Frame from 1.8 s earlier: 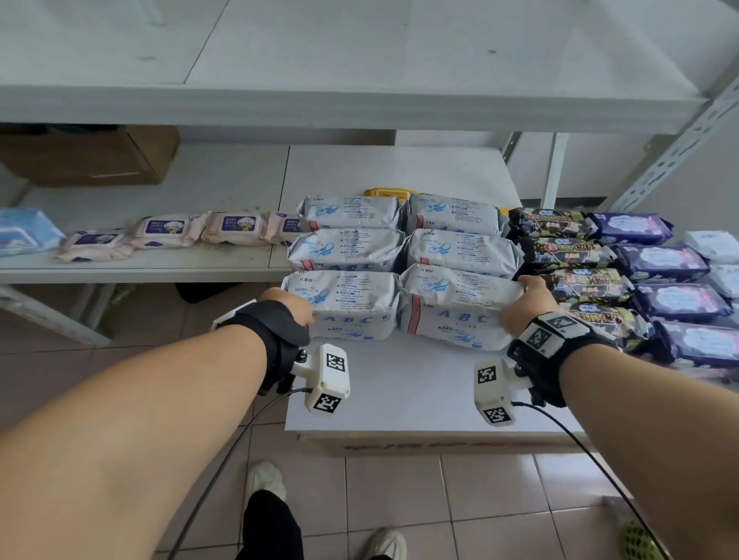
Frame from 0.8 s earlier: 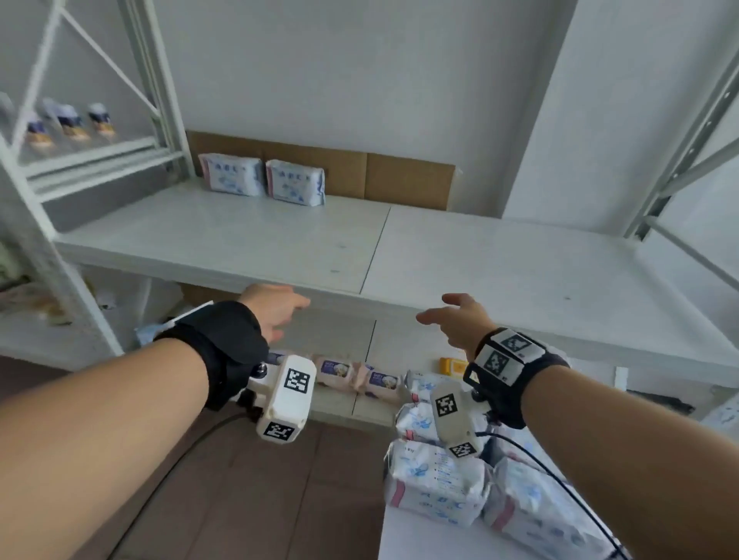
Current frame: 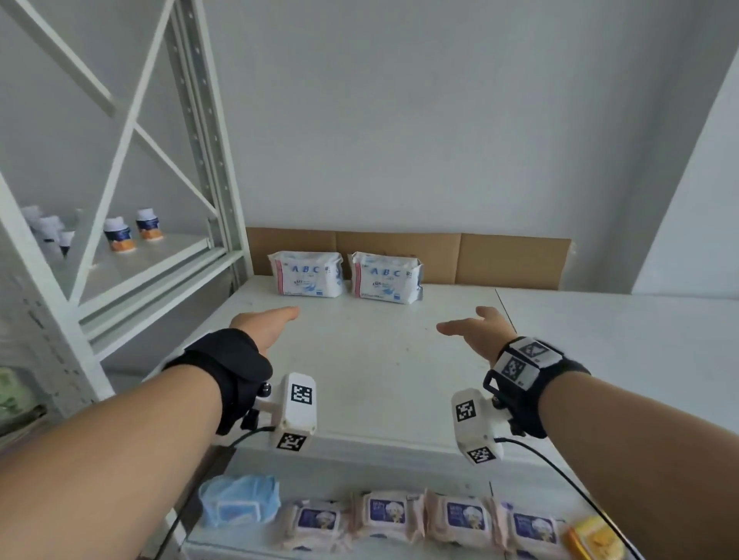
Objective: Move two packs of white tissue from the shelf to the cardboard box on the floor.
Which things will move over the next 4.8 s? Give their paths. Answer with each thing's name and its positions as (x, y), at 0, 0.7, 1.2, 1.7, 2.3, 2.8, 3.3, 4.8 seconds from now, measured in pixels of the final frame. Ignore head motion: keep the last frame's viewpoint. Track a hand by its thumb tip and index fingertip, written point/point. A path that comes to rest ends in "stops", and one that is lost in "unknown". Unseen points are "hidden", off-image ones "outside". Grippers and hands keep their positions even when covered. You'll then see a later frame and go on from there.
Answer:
white ABC tissue pack: (307, 274) (307, 274) (311, 273) (316, 272) (345, 265) (385, 280) (426, 330) outside
white ABC tissue pack: (387, 277) (387, 277) (384, 277) (383, 273) (414, 252) (492, 279) (583, 368) hidden
left hand: (299, 307)/(270, 318) (299, 265)/(269, 271) (303, 272)/(300, 268) (309, 273)/(310, 267) (339, 260)/(336, 268) (387, 280)/(390, 285) (436, 338)/(438, 342) outside
right hand: (440, 327)/(477, 311) (393, 288)/(434, 267) (389, 288)/(402, 268) (383, 280)/(394, 273) (419, 253)/(427, 260) (510, 282)/(499, 284) (619, 385)/(589, 365) unknown

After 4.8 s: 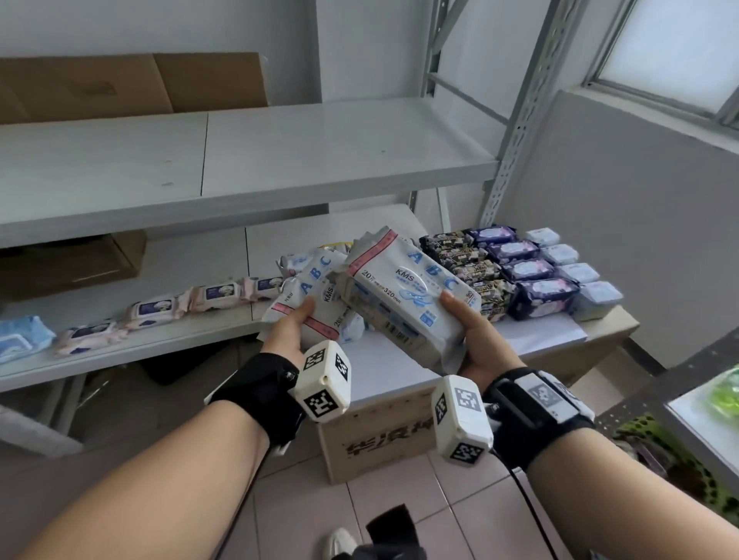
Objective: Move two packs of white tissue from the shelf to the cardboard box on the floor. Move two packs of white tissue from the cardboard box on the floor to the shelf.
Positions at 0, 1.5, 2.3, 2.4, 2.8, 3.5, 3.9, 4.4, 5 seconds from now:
white ABC tissue pack: (309, 294) (361, 364) (347, 356) stops
white ABC tissue pack: (406, 298) (455, 335) (432, 335) (433, 335) stops
left hand: (317, 299)/(330, 309) (356, 373)/(331, 384) (325, 390)/(308, 369) (317, 390)/(303, 373) (285, 348)/(269, 345) (303, 252)/(279, 257) (305, 267)/(285, 269) (299, 265)/(289, 263) (291, 265)/(291, 259)
right hand: (439, 296)/(416, 305) (466, 339)/(468, 319) (462, 349)/(459, 321) (466, 341)/(461, 319) (464, 299)/(463, 281) (432, 242)/(438, 224) (413, 251)/(412, 231) (401, 263)/(395, 242) (380, 241)/(393, 236)

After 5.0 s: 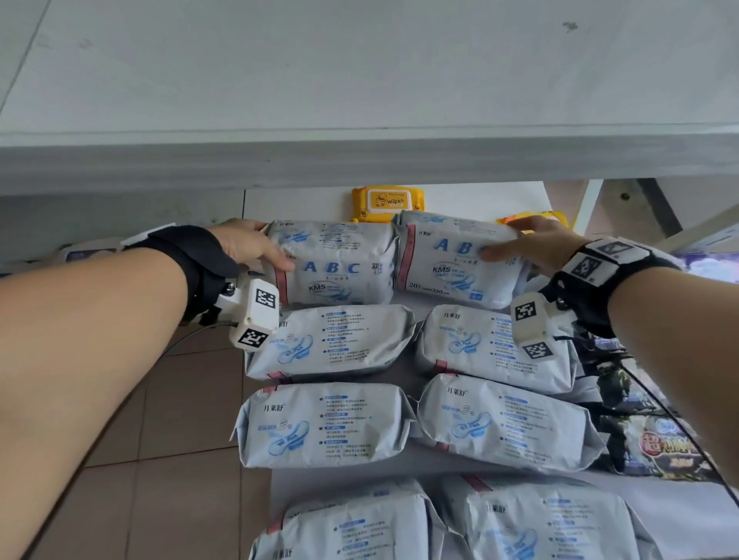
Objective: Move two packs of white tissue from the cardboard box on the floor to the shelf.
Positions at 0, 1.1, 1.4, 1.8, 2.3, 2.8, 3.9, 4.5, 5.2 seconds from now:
white ABC tissue pack: (333, 263) (256, 225) (179, 237) (19, 338) outside hidden hidden outside outside
white ABC tissue pack: (460, 260) (392, 226) (300, 239) (125, 307) hidden hidden hidden outside outside
left hand: (288, 275)/(292, 257) (223, 204)/(235, 211) (151, 221)/(167, 236) outside/(15, 345) outside unknown
right hand: (477, 261)/(501, 231) (425, 214)/(435, 197) (341, 234)/(365, 230) (221, 290)/(221, 283) unknown

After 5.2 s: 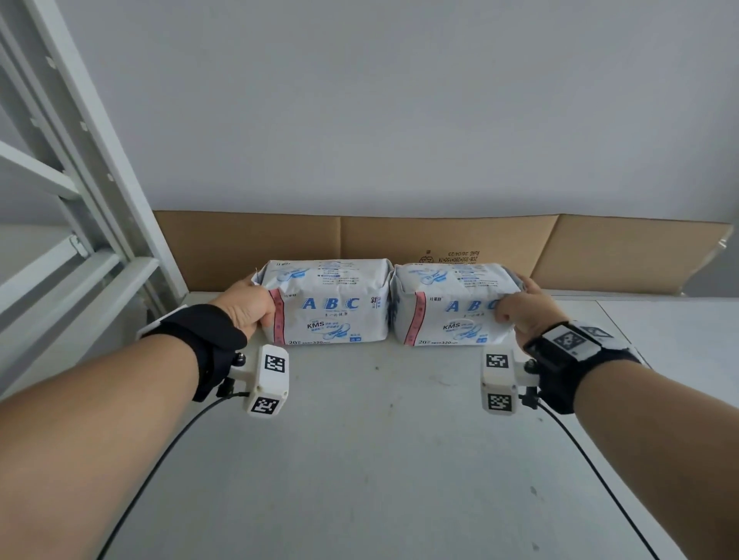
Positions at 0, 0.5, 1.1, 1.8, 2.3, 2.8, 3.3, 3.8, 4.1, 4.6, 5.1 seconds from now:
white ABC tissue pack: (327, 301) (320, 297) (317, 288) stops
left hand: (261, 325)/(289, 286) (268, 320)/(277, 292) (547, 491)/(507, 423) outside outside outside outside outside outside outside outside
right hand: (499, 322)/(492, 275) (500, 335)/(522, 295) outside unknown

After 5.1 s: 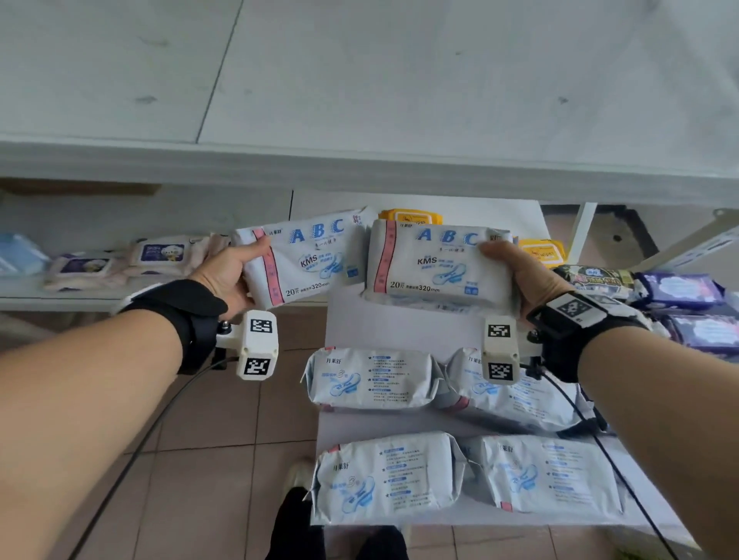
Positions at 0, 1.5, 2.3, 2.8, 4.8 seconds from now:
white ABC tissue pack: (305, 256) outside outside outside outside
white ABC tissue pack: (439, 266) outside outside outside outside
left hand: (276, 244)/(286, 246) outside outside outside outside
right hand: (477, 250)/(464, 254) outside outside outside outside

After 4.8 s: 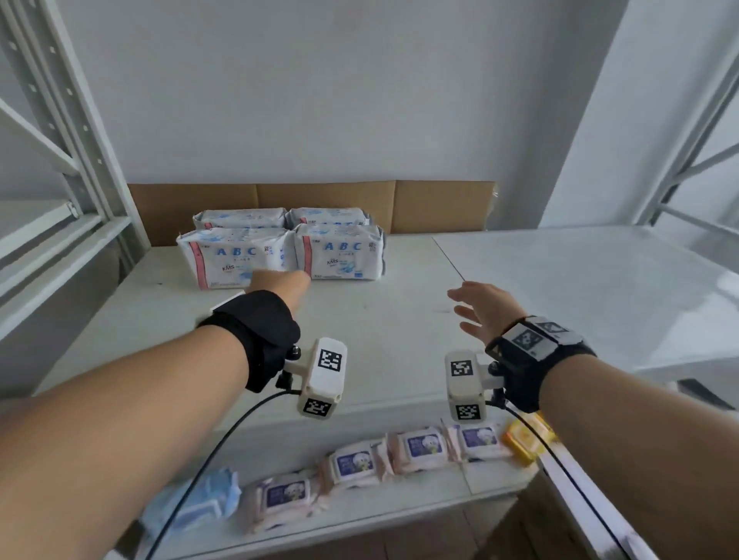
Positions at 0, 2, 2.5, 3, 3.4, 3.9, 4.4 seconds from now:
white ABC tissue pack: hidden outside (653, 534) (626, 523) (627, 517) (617, 507) (633, 500)
white ABC tissue pack: hidden outside (728, 520) (719, 514) (722, 510) (708, 478) (733, 467)
left hand: (307, 287)/(287, 281) outside outside/(587, 504) (619, 547)/(585, 510) (621, 538)/(599, 507) (615, 522)/(597, 504) (638, 499)/(602, 495)
right hand: (446, 296)/(454, 287) outside outside/(737, 496) outside/(728, 496) outside/(735, 502) (738, 476)/(718, 470) outside/(737, 456)

